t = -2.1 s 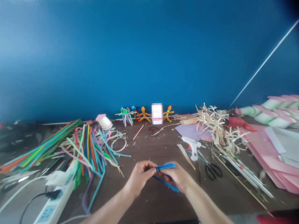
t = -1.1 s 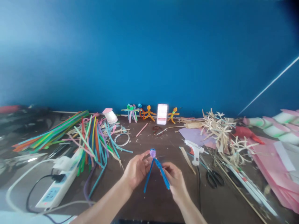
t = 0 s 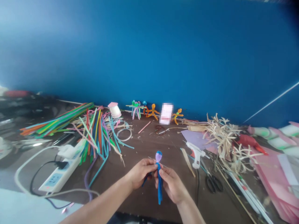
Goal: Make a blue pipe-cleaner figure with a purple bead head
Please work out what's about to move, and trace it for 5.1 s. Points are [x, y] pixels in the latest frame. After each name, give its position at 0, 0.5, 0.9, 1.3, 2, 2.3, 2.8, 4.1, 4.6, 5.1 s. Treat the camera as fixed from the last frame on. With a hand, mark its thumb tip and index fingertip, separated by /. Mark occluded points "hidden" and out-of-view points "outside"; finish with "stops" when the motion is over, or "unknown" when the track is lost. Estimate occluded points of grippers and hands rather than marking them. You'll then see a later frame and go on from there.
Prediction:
blue pipe-cleaner figure with purple head: [158, 169] [158, 170] [157, 168] [155, 167] [151, 165] [151, 165] [151, 166] [151, 161] stops
left hand: [160, 164]/[163, 169] [159, 164]/[160, 173] [157, 160]/[161, 165] [159, 169]/[160, 165] [155, 163]/[153, 160] [155, 164]/[153, 161] [158, 169]/[155, 164] [158, 161]/[155, 157] [161, 166]/[158, 162] [159, 162]/[154, 159]
right hand: [161, 169]/[155, 176] [159, 170]/[156, 179] [163, 168]/[157, 174] [162, 169]/[161, 176] [152, 177]/[153, 184] [156, 173]/[154, 181] [164, 166]/[164, 174] [162, 173]/[160, 176] [163, 168]/[161, 172] [163, 173]/[160, 165]

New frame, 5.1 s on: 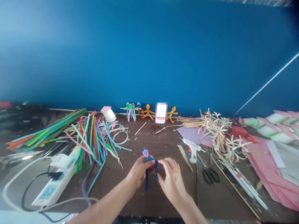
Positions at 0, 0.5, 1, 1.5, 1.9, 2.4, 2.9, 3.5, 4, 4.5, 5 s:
right hand: [162, 171]/[158, 164] [160, 170]/[156, 163] [159, 167]/[158, 165] [161, 160]/[162, 169] [161, 162]/[162, 166] [160, 162]/[158, 166] [151, 172]/[151, 172] [160, 174]/[157, 166] [160, 170]/[158, 167] [160, 165]/[159, 169] [161, 163]/[162, 165]

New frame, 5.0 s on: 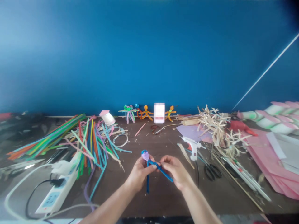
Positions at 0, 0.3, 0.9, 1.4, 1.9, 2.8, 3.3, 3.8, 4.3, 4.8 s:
left hand: [157, 165]/[153, 161] [156, 163]/[152, 159] [156, 163]/[152, 158] [157, 163]/[154, 157] [159, 167]/[158, 157] [160, 166]/[158, 163] [159, 166]/[156, 162] [155, 160]/[151, 158] [154, 161]/[153, 160] [157, 167]/[155, 163]
right hand: [161, 163]/[162, 164] [161, 160]/[161, 165] [160, 162]/[161, 165] [161, 161]/[161, 163] [162, 161]/[161, 161] [161, 164]/[162, 166] [161, 162]/[160, 165] [157, 166]/[154, 162] [156, 169]/[154, 171] [160, 165]/[162, 171]

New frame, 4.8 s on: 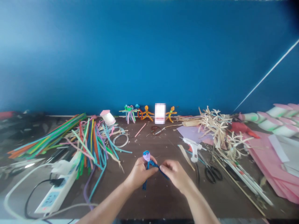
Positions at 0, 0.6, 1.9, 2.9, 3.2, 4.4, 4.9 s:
left hand: [157, 169]/[156, 165] [155, 163]/[151, 160] [155, 160]/[152, 158] [157, 162]/[153, 162] [157, 163]/[153, 162] [157, 168]/[155, 166] [158, 166]/[155, 163]
right hand: [161, 166]/[162, 173] [164, 165]/[163, 164] [164, 169]/[159, 161] [163, 167]/[158, 165] [161, 167]/[158, 167] [159, 170]/[163, 171] [161, 167]/[162, 171]

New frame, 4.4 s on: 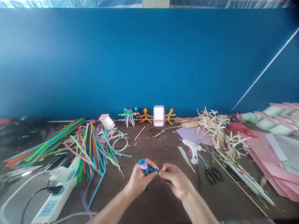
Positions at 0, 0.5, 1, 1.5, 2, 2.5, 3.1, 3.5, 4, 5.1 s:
blue pipe-cleaner figure with purple head: [149, 170] [149, 167] [149, 170] [150, 168] [152, 165] [152, 165] [153, 171] [152, 171] [154, 170] [155, 170]
left hand: [157, 171]/[155, 169] [157, 168]/[155, 166] [158, 172]/[156, 169] [159, 171]/[157, 168] [159, 168]/[159, 169] [155, 170]/[158, 162] [157, 166]/[161, 170] [156, 169]/[160, 171] [157, 169]/[161, 166] [158, 169]/[162, 170]
right hand: [159, 173]/[163, 174] [160, 169]/[162, 174] [161, 174]/[164, 175] [162, 171]/[163, 175] [161, 169]/[163, 177] [160, 166]/[158, 171] [154, 169]/[153, 179] [153, 170]/[152, 180] [156, 169]/[154, 177] [157, 168]/[153, 177]

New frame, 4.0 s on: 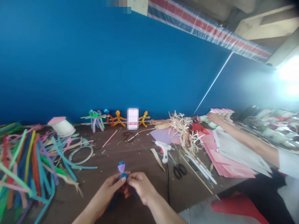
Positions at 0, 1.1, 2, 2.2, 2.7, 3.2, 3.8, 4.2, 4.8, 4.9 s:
left hand: [127, 176]/[132, 173] [128, 176]/[133, 176] [129, 177]/[134, 178] [129, 177]/[133, 178] stops

